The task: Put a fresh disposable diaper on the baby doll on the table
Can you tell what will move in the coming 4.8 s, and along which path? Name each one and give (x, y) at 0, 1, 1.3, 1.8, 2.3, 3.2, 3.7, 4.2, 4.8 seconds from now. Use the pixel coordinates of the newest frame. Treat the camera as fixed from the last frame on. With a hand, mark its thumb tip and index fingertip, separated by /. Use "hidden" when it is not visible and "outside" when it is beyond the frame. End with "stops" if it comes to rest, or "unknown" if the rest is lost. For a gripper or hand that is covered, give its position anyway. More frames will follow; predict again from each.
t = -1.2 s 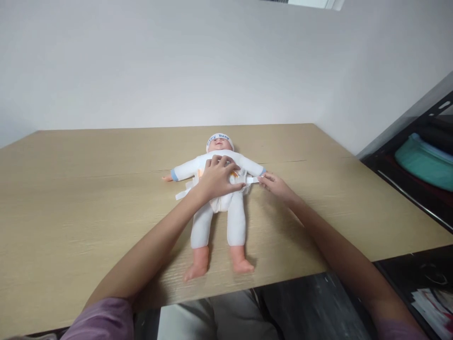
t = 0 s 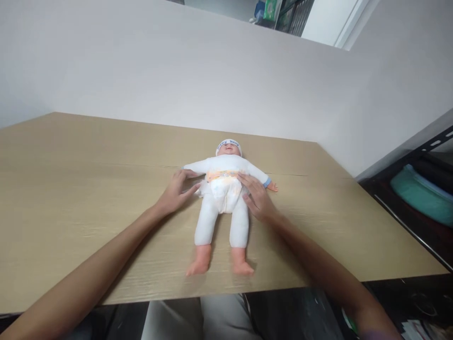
left hand: (199, 186)/(197, 178) (219, 171)/(212, 180) (215, 167)/(216, 178) (212, 173)/(205, 171) (219, 213)/(213, 212) (221, 210)/(213, 216) (219, 207)/(206, 198) (219, 206)/(212, 202) (219, 204)/(217, 201)
right hand: (243, 195)/(236, 177) (214, 180)/(212, 171) (215, 173)/(213, 171) (228, 173)/(217, 163) (233, 214)/(233, 212) (228, 218)/(229, 212) (236, 211)/(236, 212) (235, 212)/(236, 205) (231, 212)/(236, 209)

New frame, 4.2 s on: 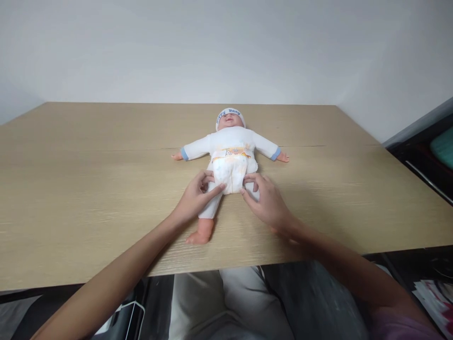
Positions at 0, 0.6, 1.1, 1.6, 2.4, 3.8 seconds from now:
baby doll in white outfit: (231, 154) (231, 154) (231, 154) (231, 154) (234, 156) outside
white disposable diaper: (231, 171) (232, 171) (233, 172) (233, 171) (234, 174) outside
left hand: (226, 185)/(219, 181) (226, 183)/(224, 180) (224, 182)/(222, 181) (223, 181)/(220, 182) (210, 153)/(199, 149) outside
right hand: (244, 189)/(244, 183) (239, 190)/(244, 186) (245, 186)/(248, 185) (246, 185)/(248, 184) (260, 151)/(261, 147) outside

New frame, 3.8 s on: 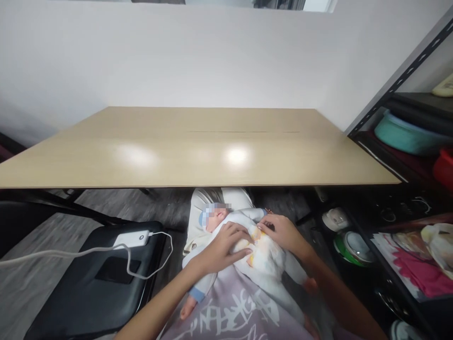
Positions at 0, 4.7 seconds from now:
baby doll in white outfit: (248, 249) (243, 260)
white disposable diaper: (267, 255) (240, 200)
left hand: (252, 253)/(256, 243) (274, 300)/(280, 274)

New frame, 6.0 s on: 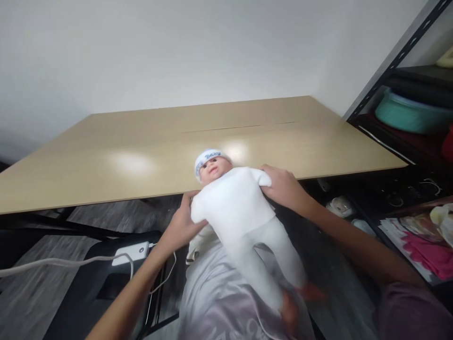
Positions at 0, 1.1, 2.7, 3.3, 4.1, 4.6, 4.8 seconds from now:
baby doll in white outfit: (242, 217) (227, 144) (223, 120) stops
white disposable diaper: (240, 203) (240, 203) (239, 206) (248, 224) (235, 204) (234, 202) (233, 199)
left hand: (209, 218)/(199, 195) (204, 143)/(195, 143) (228, 222)/(221, 225) (245, 216)/(242, 224) (231, 200)/(229, 199) (232, 208)/(219, 206) (210, 194)/(211, 190)
right hand: (260, 183)/(256, 177) (253, 142)/(253, 135) (264, 220)/(266, 218) (250, 218)/(249, 220) (238, 203)/(239, 200) (226, 189)/(221, 172) (223, 186)/(219, 170)

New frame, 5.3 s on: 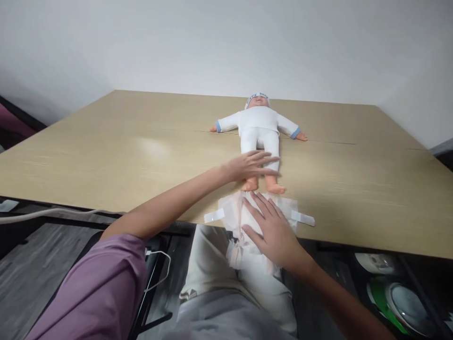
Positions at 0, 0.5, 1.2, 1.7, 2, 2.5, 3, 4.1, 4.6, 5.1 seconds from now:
baby doll in white outfit: (259, 128) (258, 120) (264, 113) (257, 121) (259, 125) (258, 125) (258, 132) stops
white disposable diaper: (256, 236) (256, 231) (254, 167) (254, 164) (254, 161) (254, 161) (253, 161) (252, 150) (254, 153) (255, 154)
left hand: (250, 170)/(275, 172) (274, 147)/(287, 136) (284, 108)/(282, 96) (282, 143)/(287, 129) (240, 162)/(246, 152) (225, 168)/(240, 162) (243, 176)/(246, 160) (247, 125)/(244, 137) (275, 136)/(273, 131) (276, 148)/(275, 136)
right hand: (245, 226)/(242, 200) (245, 208)/(244, 182) (246, 139)/(248, 135) unknown

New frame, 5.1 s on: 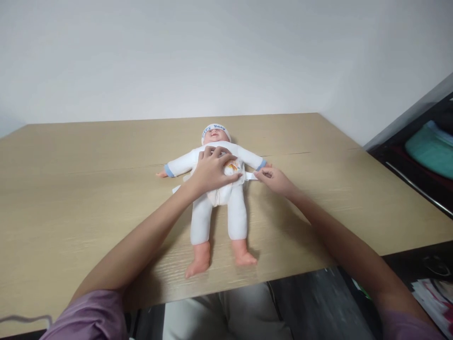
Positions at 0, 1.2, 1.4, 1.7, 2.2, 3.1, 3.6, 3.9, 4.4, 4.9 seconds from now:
left hand: (240, 176)/(237, 161) (181, 179)/(171, 189) (188, 165)/(183, 178) (202, 156)/(207, 169) (199, 164)/(195, 165) (217, 205)/(209, 209) (213, 203)/(212, 204) (214, 204)/(214, 204) (215, 203)/(213, 204) (215, 204)/(214, 207)
right hand: (253, 173)/(264, 183) (199, 174)/(201, 172) (199, 175)/(200, 167) (203, 166)/(201, 157) (210, 161)/(202, 152) (229, 206)/(230, 201) (230, 213)/(226, 203) (227, 215)/(225, 204) (229, 210)/(224, 202) (226, 217)/(225, 206)

